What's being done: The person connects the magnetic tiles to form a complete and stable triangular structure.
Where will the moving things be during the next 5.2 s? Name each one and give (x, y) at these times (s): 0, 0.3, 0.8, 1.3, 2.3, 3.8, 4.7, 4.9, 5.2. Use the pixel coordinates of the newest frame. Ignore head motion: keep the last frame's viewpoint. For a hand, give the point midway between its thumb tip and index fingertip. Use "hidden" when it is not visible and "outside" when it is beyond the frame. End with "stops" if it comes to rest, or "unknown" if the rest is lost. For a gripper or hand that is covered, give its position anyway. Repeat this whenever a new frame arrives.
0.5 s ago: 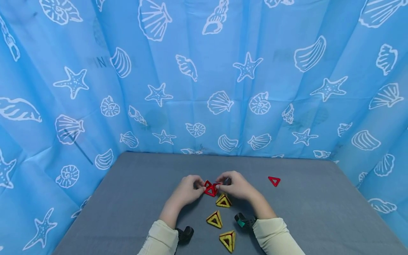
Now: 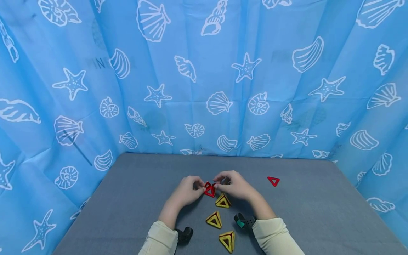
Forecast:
red and yellow triangular tile: (273, 181) (273, 181) (273, 181) (273, 181) (273, 181) (274, 181) (260, 175) (253, 175) (244, 177)
right hand: (219, 185) (217, 185) (217, 186) (228, 177) (271, 172) (277, 182) (262, 177) (254, 177) (246, 180)

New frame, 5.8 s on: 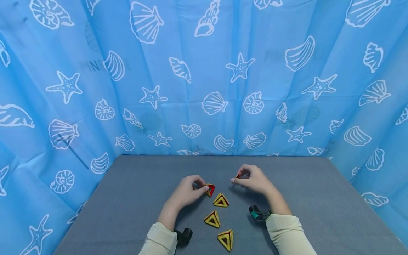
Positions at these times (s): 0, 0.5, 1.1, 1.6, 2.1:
red and yellow triangular tile: (238, 176) (235, 178) (225, 180) (217, 184) (212, 189)
right hand: (239, 179) (237, 180) (228, 184) (221, 186) (218, 185)

